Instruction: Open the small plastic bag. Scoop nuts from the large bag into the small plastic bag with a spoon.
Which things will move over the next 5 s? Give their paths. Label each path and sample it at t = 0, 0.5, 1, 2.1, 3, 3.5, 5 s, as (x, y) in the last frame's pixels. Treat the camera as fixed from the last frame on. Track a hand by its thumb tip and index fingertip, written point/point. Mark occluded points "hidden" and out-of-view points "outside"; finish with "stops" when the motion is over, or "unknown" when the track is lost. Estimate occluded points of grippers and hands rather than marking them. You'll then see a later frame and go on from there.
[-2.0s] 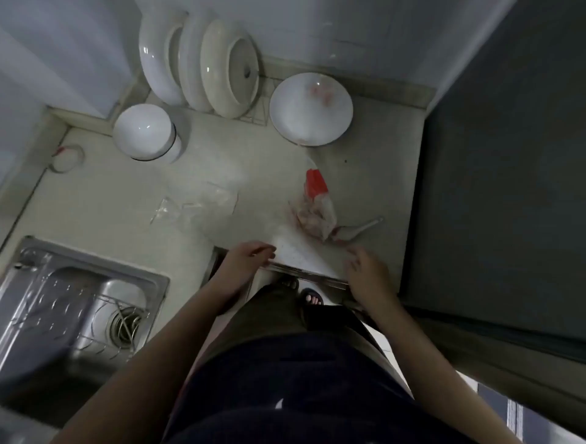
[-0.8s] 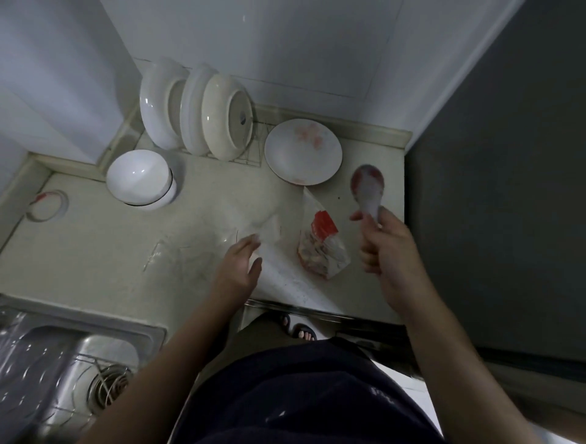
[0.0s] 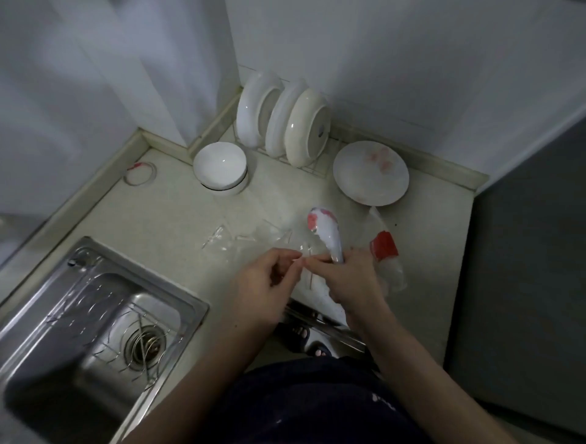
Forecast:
white ceramic spoon with red pattern: (328, 233) (310, 242) (314, 243) (322, 240) (353, 214) (380, 224) (389, 263)
large nut bag with red label: (385, 256) (385, 256) (385, 256) (385, 256) (385, 256) (385, 256) (382, 270)
small clear zip bag: (300, 264) (297, 274) (306, 275) (309, 264) (310, 260) (313, 260) (355, 293)
left hand: (301, 260)/(302, 258) (297, 255)/(294, 261) (302, 250)/(303, 268) (299, 262)/(295, 268) (329, 274)/(310, 234) (332, 277)/(314, 238) (372, 317)/(364, 280)
right hand: (306, 258)/(311, 269) (295, 261)/(298, 277) (308, 254)/(326, 280) (324, 257)/(333, 273) (339, 232)/(341, 238) (385, 229)/(393, 249) (405, 242)/(394, 244)

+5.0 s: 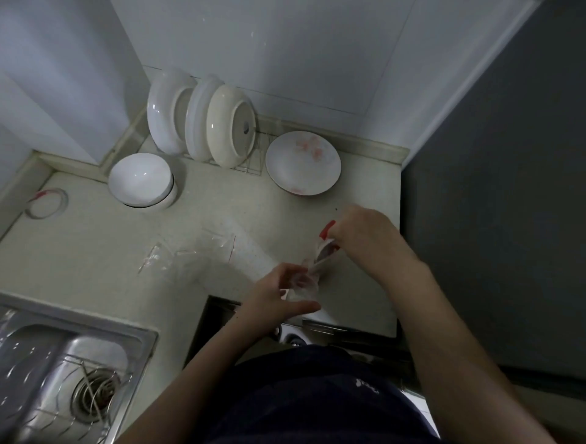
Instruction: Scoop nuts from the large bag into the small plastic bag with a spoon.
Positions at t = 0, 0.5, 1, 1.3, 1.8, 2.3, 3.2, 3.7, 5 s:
white ceramic spoon with red pattern: (326, 250) (323, 255) (335, 256) (338, 249) (344, 229) (350, 219) (365, 223) (346, 226) (304, 249)
large nut bag with red label: (319, 259) (322, 262) (334, 254) (342, 245) (337, 240) (326, 245) (327, 255) stops
small clear zip bag: (300, 286) (293, 278) (279, 279) (275, 275) (273, 268) (278, 266) (292, 265) stops
left hand: (319, 306)/(307, 271) (311, 293)/(301, 260) (302, 291)/(290, 261) (295, 288)/(281, 257) (294, 278)/(275, 249) (297, 278)/(279, 248) (312, 279)/(300, 245) (314, 277)/(301, 239) (319, 271)/(293, 235)
right hand: (337, 227)/(329, 230) (345, 243)/(342, 247) (351, 235)/(349, 246) (349, 239)/(350, 238) (354, 222)/(353, 223) (364, 196)/(360, 217) (388, 206)/(378, 218) (369, 200)/(358, 217) (314, 230)/(314, 244)

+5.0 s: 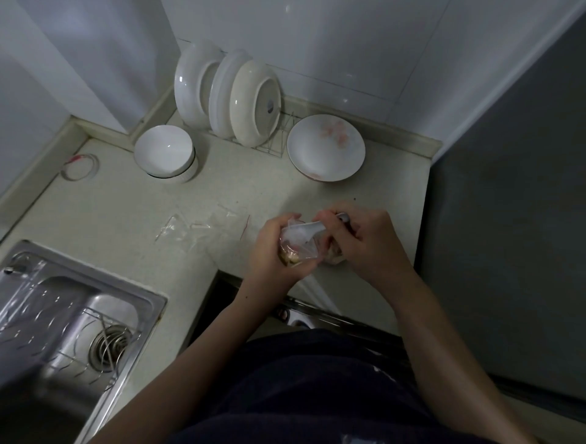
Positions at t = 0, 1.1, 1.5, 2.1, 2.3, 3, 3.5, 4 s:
white ceramic spoon with red pattern: (309, 231) (361, 215) (341, 233) (332, 243) (338, 243) (364, 227) (367, 217) (381, 212)
large nut bag with red label: (333, 248) (333, 248) (333, 248) (332, 237) (336, 239) (344, 238) (330, 234) (326, 230)
small clear zip bag: (296, 246) (273, 253) (273, 256) (265, 253) (265, 251) (281, 248) (282, 246) (285, 244)
left hand: (323, 256)/(301, 217) (297, 261)/(283, 238) (295, 267)/(281, 240) (287, 263)/(273, 236) (287, 262)/(273, 234) (302, 259)/(291, 233) (303, 258)/(291, 232) (306, 256)/(294, 228)
right hand: (322, 212)/(321, 227) (370, 199)/(367, 208) (354, 224)/(356, 237) (342, 236)/(341, 233) (366, 223)/(362, 224) (381, 219)/(383, 228) (388, 203)/(376, 216) (406, 199)/(392, 215)

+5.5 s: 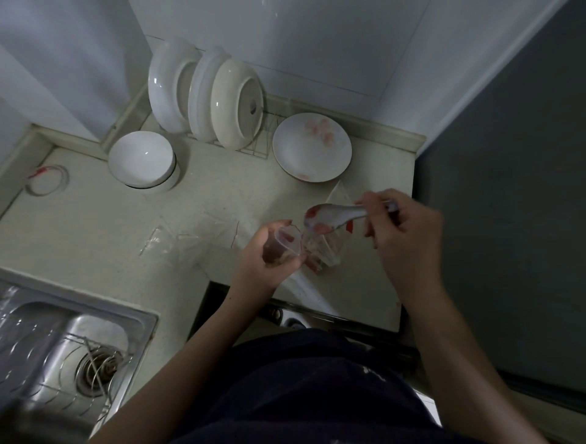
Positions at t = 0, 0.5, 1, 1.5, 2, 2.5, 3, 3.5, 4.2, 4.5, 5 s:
white ceramic spoon with red pattern: (343, 214) (331, 220) (318, 238) (340, 241) (369, 256) (371, 241) (357, 235) (360, 230) (351, 225) (314, 234) (339, 218)
large nut bag with red label: (325, 242) (325, 242) (320, 242) (336, 237) (370, 249) (367, 246) (347, 242) (338, 244) (330, 251) stops
left hand: (305, 255)/(296, 227) (304, 255)/(291, 226) (296, 254)/(283, 225) (294, 257)/(281, 227) (300, 261)/(289, 234) (303, 262)/(291, 234) (301, 260)/(289, 231) (300, 259)/(289, 231) (305, 262)/(292, 231) (310, 264)/(295, 231) (299, 261)/(287, 232)
right hand: (366, 192)/(359, 213) (336, 207)/(334, 212) (327, 233)/(328, 238) (343, 233)/(351, 234) (383, 243)/(380, 241) (385, 229)/(381, 233) (371, 216)/(371, 226) (379, 215)/(376, 224) (373, 206)/(365, 217) (333, 212)/(328, 231) (359, 200)/(351, 205)

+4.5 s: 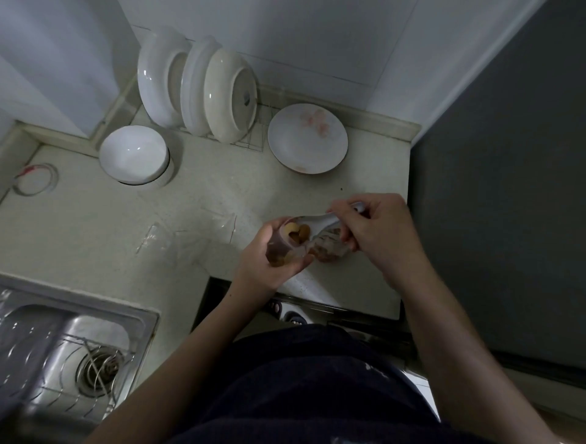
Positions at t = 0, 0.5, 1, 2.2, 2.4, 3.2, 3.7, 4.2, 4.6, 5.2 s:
white ceramic spoon with red pattern: (317, 224) (342, 208) (349, 220) (339, 236) (338, 238) (335, 240) (347, 217) (337, 207) (296, 218) (305, 194)
large nut bag with red label: (331, 244) (331, 244) (331, 244) (339, 237) (340, 236) (329, 244) (317, 233) (289, 238) stops
small clear zip bag: (287, 246) (279, 244) (277, 243) (263, 241) (261, 242) (265, 244) (269, 241) (269, 238) (268, 240) (216, 230)
left hand: (313, 255)/(297, 222) (302, 252)/(289, 224) (299, 253)/(287, 225) (285, 249)/(271, 221) (284, 249)/(270, 221) (287, 254)/(273, 225) (292, 252)/(278, 224) (291, 247)/(279, 221) (293, 248)/(277, 217) (244, 232)/(206, 202)
right hand: (335, 202)/(331, 221) (362, 188)/(354, 194) (356, 206)/(356, 208) unknown

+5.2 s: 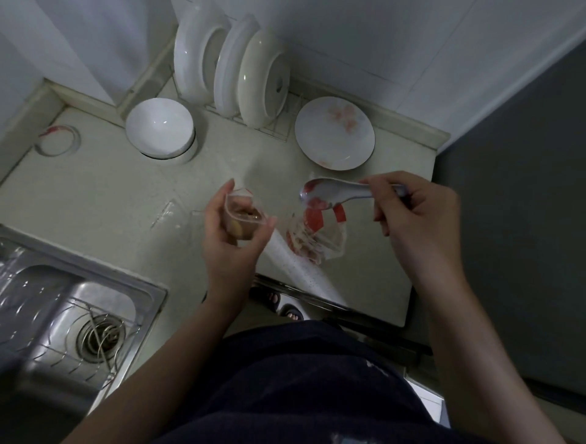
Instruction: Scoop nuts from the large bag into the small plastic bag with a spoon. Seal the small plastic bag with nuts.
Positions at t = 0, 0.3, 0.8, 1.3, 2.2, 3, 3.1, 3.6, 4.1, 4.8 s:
white ceramic spoon with red pattern: (342, 190) (337, 198) (312, 220) (311, 227) (367, 240) (371, 210) (361, 212) (335, 209) (367, 185) (366, 189)
large nut bag with red label: (317, 232) (317, 232) (317, 232) (310, 234) (368, 238) (356, 226) stops
small clear zip bag: (244, 215) (250, 223) (257, 228) (259, 231) (290, 232) (304, 230) (307, 229) (305, 223) (281, 198) (290, 207)
left hand: (272, 221)/(237, 185) (268, 223)/(262, 212) (281, 230)/(272, 220) (283, 236)/(274, 218) (312, 240)/(306, 223) (325, 240)/(318, 222) (327, 237)/(322, 220) (327, 229)/(318, 211) (291, 208)/(283, 192) (291, 217)/(280, 185)
right hand: (372, 176)/(357, 186) (362, 186)/(350, 198) (322, 214)/(330, 225) (323, 225)/(332, 229) (391, 239)/(387, 240) (401, 197)/(399, 206) (389, 197)/(385, 206) (357, 204)/(351, 204) (390, 191)/(376, 198) (391, 199)/(376, 204)

